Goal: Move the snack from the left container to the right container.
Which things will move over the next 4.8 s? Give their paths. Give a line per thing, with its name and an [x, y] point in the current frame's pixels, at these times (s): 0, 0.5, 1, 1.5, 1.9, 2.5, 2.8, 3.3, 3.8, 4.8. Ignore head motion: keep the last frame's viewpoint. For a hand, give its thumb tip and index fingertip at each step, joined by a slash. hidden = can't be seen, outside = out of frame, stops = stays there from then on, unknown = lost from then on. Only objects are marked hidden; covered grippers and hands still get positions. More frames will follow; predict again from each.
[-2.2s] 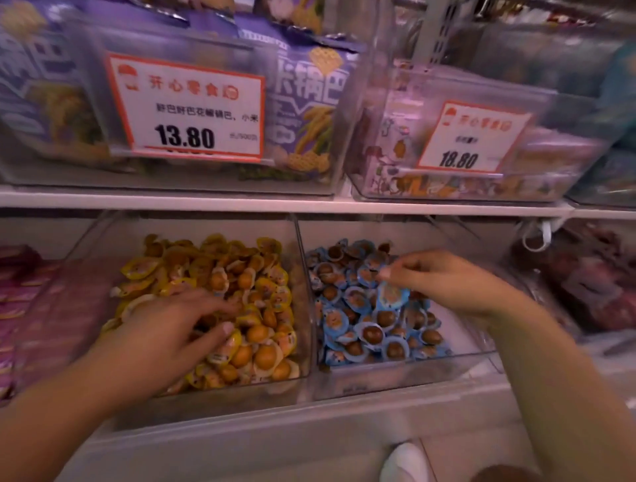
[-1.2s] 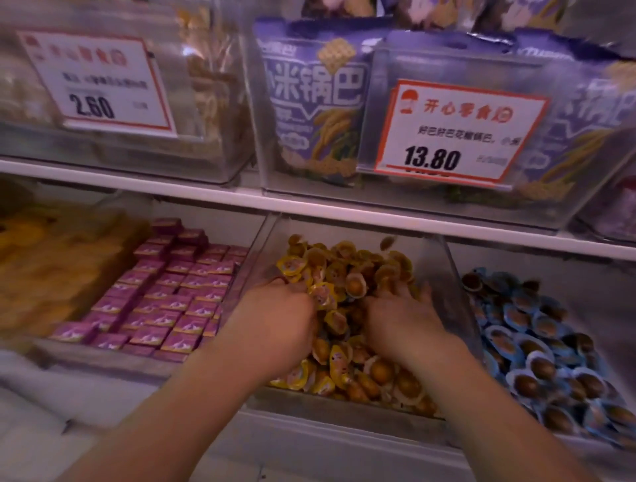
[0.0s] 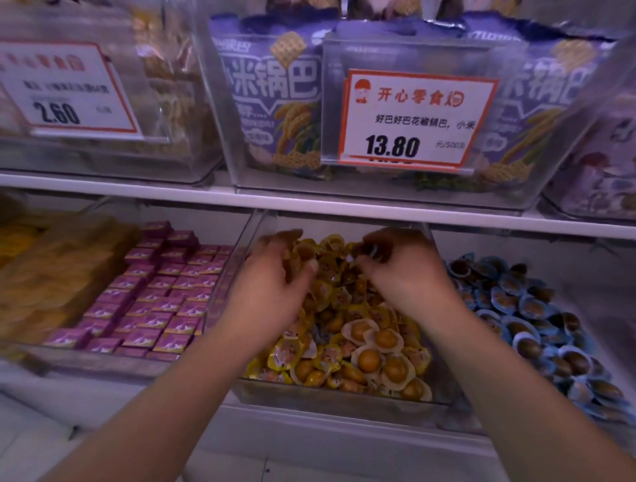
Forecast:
bunch of blue-wrapped egg snacks: hidden [190, 264] [203, 279] [213, 281] [231, 283] [275, 287] [275, 286] [297, 281] [271, 297] [301, 285]
left hand: [314, 260]/[304, 232] [215, 245]/[232, 243] [223, 258]/[238, 260] [230, 259]/[249, 258] [250, 263]/[266, 258] [288, 276]/[301, 269] [286, 273]/[300, 266] [287, 254]/[318, 272] [270, 275]/[294, 267] [295, 274]/[298, 262]
right hand: [358, 251]/[359, 244] [279, 353]/[272, 323] [293, 307]/[301, 271] [296, 335]/[290, 278] [330, 323]/[323, 312] [308, 303]/[324, 275] [307, 295]/[313, 279] [305, 260]/[298, 254] [326, 304]/[323, 284] [336, 296]/[337, 285]

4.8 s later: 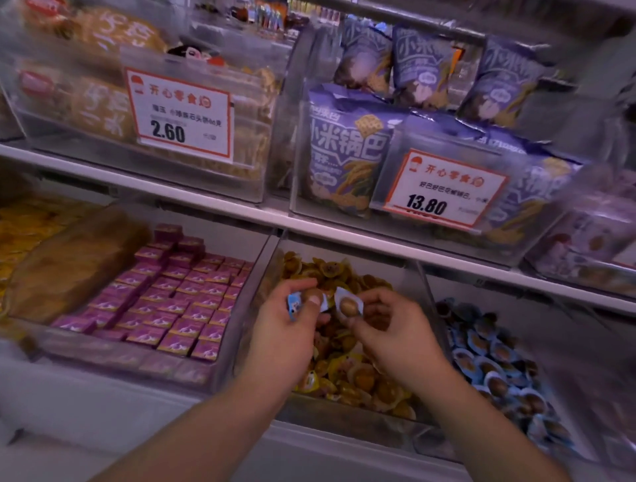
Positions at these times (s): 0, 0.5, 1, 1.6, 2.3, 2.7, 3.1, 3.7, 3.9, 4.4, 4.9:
bunch of blue-wrapped egg snacks: [318, 303] [425, 336] [477, 306] hidden hidden hidden hidden hidden hidden hidden hidden
bunch of blue-wrapped egg snacks: hidden hidden hidden hidden hidden hidden [247, 372] [247, 372] [254, 372] [248, 361] [324, 312]
left hand: [315, 292]/[320, 282] [444, 348]/[430, 277] [433, 332]/[443, 319] [262, 312]/[264, 278] [257, 319]/[262, 275] [257, 318]/[263, 275] [258, 317]/[263, 274] [256, 318]/[263, 275] [258, 319]/[263, 274] [258, 319]/[263, 276] [273, 305]/[285, 278]
right hand: [346, 317]/[349, 307] [425, 295]/[412, 289] [471, 299]/[471, 295] [315, 334]/[302, 322] [346, 320]/[341, 314] [261, 377]/[262, 373] [314, 341]/[321, 337] [263, 400]/[241, 370] [268, 391]/[256, 376] [245, 371]/[252, 374] [325, 301]/[321, 309]

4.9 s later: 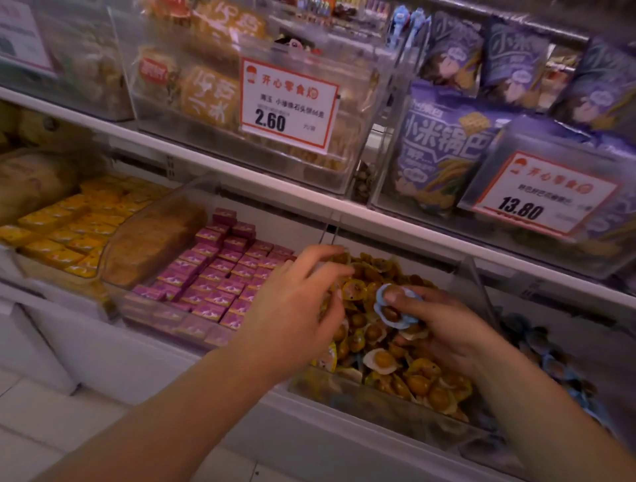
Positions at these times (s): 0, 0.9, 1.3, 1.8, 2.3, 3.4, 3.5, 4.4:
bunch of blue-wrapped egg snacks: [396, 306] [485, 316] [555, 352] hidden hidden hidden hidden hidden
bunch of blue-wrapped egg snacks: hidden hidden hidden hidden hidden [363, 364] [361, 363] [402, 307]
left hand: [341, 294]/[352, 269] [421, 304]/[439, 283] [482, 357]/[477, 292] [414, 312]/[417, 308] [328, 304]/[340, 290] [323, 303]/[340, 299] [322, 303]/[341, 298] [406, 318]/[405, 292]
right hand: [386, 295]/[378, 303] [444, 299]/[420, 296] [493, 299]/[487, 297] [599, 317]/[581, 320] [360, 345]/[339, 361] [343, 382]/[354, 370] [339, 377]/[346, 367] [411, 296]/[389, 291]

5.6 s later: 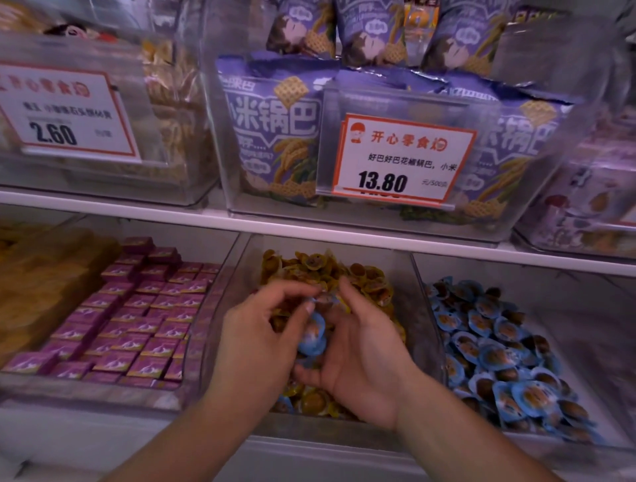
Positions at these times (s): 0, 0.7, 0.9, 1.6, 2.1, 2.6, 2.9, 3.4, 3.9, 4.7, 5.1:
bunch of blue-wrapped egg snacks: [313, 330] [503, 332] [482, 361] hidden hidden hidden hidden hidden hidden hidden hidden
bunch of blue-wrapped egg snacks: hidden hidden hidden hidden hidden hidden hidden hidden [317, 305] [247, 283] [249, 311]
handful of yellow-wrapped egg snacks: hidden hidden hidden hidden hidden hidden hidden [349, 319] [363, 304] hidden hidden
left hand: [309, 302]/[318, 292] [369, 328]/[385, 321] [345, 321]/[366, 315] [222, 342]/[252, 332] [220, 342]/[249, 334] [223, 340]/[257, 333] [226, 338]/[259, 330] [326, 336]/[326, 300] [344, 320]/[354, 311] [270, 278]/[278, 271] [265, 301]/[273, 288]
right hand: [330, 279]/[283, 302] [494, 304]/[484, 310] [511, 305]/[499, 303] [274, 373]/[264, 387] [236, 401]/[276, 404] [230, 399]/[238, 399] [237, 430]/[246, 390] [328, 302]/[318, 304] [341, 302]/[334, 288] [359, 310]/[342, 284] [337, 374]/[327, 358]

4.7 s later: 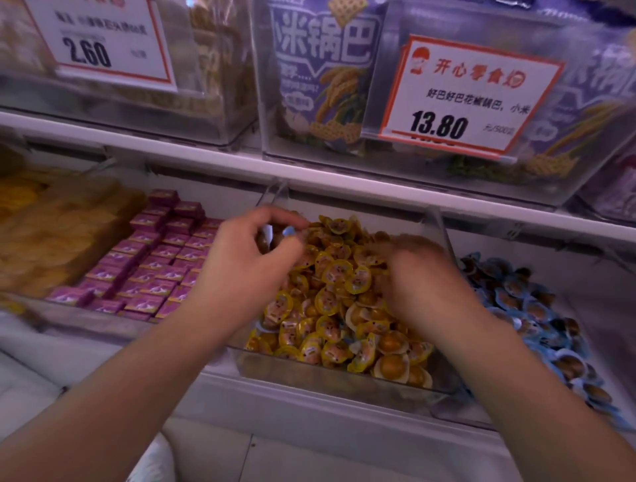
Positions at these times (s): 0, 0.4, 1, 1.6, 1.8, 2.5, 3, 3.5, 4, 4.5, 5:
bunch of blue-wrapped egg snacks: [275, 236] [275, 264] [280, 266] [274, 252] [305, 270] [342, 282] [346, 267] [373, 296] [534, 275] hidden hidden
handful of yellow-wrapped egg snacks: hidden hidden hidden [343, 278] [363, 270] hidden hidden hidden hidden hidden hidden
left hand: [298, 233]/[307, 226] [292, 255]/[301, 243] [297, 257]/[305, 245] [296, 244]/[306, 232] [328, 265]/[331, 247] [347, 291]/[343, 284] [351, 265]/[339, 259] [396, 297]/[393, 229] [418, 313]/[427, 295] [315, 251]/[331, 238] [248, 296]/[267, 258]
right hand: [383, 276]/[368, 249] [355, 336]/[346, 320] [318, 360]/[338, 330] [330, 274]/[322, 257] [356, 259]/[331, 263] [352, 272]/[340, 266] [365, 262]/[337, 264] [365, 249]/[338, 253] [555, 243]/[535, 245] [533, 244]/[508, 236] [264, 332]/[254, 318]

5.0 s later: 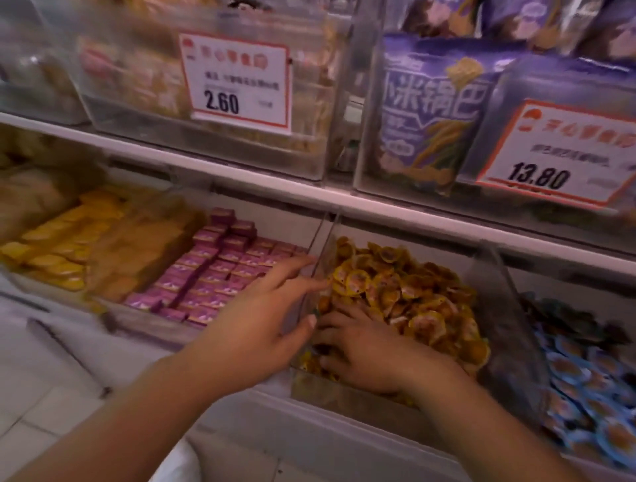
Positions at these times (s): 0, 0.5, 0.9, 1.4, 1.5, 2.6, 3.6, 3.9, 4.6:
blue-wrapped egg snack: hidden hidden [305, 316] [333, 297] [304, 278] [262, 289] [260, 284] [263, 286] [269, 284]
left hand: [315, 319]/[331, 283] [313, 323]/[329, 282] [316, 322]/[330, 292] [345, 311]/[350, 272] [327, 294]/[328, 259] [267, 260]/[280, 255] [267, 264]/[280, 259] [269, 263]/[283, 257] [277, 265]/[291, 263]
right hand: [317, 355]/[305, 339] [330, 344]/[338, 327] [322, 362]/[330, 354] [370, 284]/[341, 293] [373, 286]/[352, 284] [324, 335]/[330, 335] [326, 339]/[340, 326] [333, 338]/[337, 316] [340, 299]/[360, 310]

